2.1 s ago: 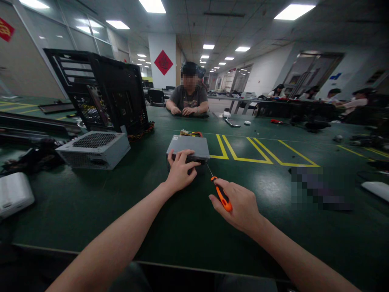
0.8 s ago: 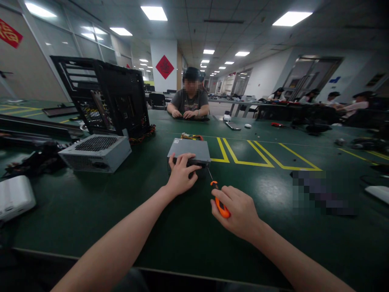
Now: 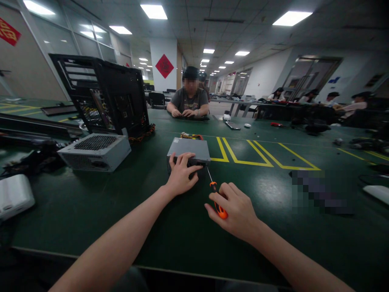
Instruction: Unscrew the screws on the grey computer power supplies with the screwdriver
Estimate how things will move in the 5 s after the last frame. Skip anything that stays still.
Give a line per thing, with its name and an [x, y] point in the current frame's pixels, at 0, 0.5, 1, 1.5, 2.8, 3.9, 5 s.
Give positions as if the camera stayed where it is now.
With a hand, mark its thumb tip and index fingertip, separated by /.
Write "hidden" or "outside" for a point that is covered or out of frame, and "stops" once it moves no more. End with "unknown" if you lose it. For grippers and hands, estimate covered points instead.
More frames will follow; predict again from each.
right hand: [210, 204]/[212, 200] [215, 203]/[212, 200] [215, 201]/[212, 196] [215, 199]/[213, 192] [216, 199]/[213, 194] [214, 198]/[215, 190] [217, 196]/[216, 188]

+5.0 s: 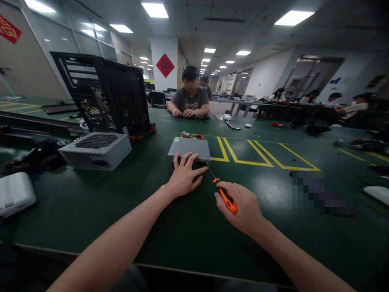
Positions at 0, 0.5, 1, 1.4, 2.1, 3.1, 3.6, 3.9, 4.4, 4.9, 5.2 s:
right hand: [218, 195]/[217, 187] [218, 195]/[216, 187] [221, 196]/[217, 191] [221, 193]/[219, 189] [221, 193]/[221, 187] [219, 197]/[216, 195] [220, 198]/[215, 193] [218, 195]/[216, 188] [215, 198]/[215, 189] [215, 200]/[214, 197] [218, 197]/[217, 189]

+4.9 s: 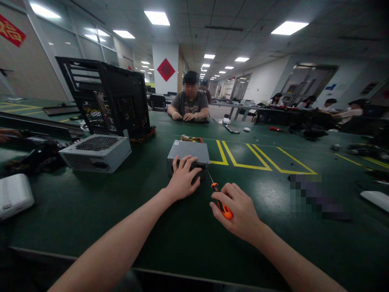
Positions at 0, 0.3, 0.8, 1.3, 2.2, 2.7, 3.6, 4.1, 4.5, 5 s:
right hand: [214, 203]/[213, 200] [217, 200]/[216, 192] [212, 203]/[214, 193] [219, 200]/[212, 197] [217, 202]/[209, 198] [217, 200]/[211, 197] [215, 196]/[212, 192] [216, 197]/[212, 192] [214, 199]/[210, 193] [215, 194]/[218, 185]

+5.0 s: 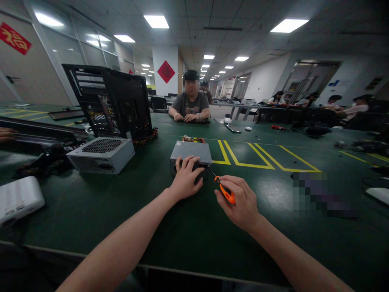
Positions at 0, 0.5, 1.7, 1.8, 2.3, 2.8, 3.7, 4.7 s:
orange and black screwdriver: [222, 187] [221, 187] [222, 187] [222, 187] [222, 190] [223, 189] [220, 189] [218, 194]
right hand: [218, 193]/[220, 183] [219, 195]/[219, 188] [220, 193]/[218, 188] [220, 193]/[219, 189] [219, 193]/[216, 185] [222, 192]/[221, 186] [215, 195]/[216, 185] [211, 199]/[210, 193]

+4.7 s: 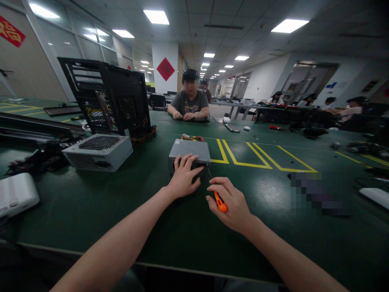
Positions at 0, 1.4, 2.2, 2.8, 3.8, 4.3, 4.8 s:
right hand: [210, 198]/[209, 192] [207, 202]/[209, 200] [207, 203]/[206, 195] [206, 202]/[208, 198] [205, 204]/[206, 200] [207, 202]/[207, 196] [211, 201]/[209, 196]

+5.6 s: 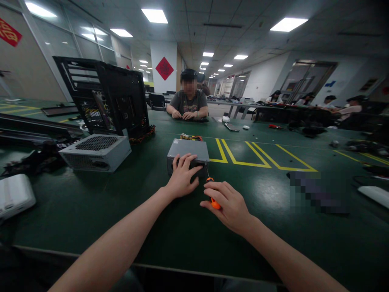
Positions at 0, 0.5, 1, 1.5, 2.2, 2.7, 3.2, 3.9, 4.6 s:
right hand: [204, 203]/[204, 194] [210, 199]/[206, 195] [210, 199]/[208, 195] [207, 198]/[207, 195] [208, 198]/[206, 196] [208, 198]/[205, 194] [206, 199]/[204, 195] [209, 198]/[207, 193] [204, 202]/[204, 196]

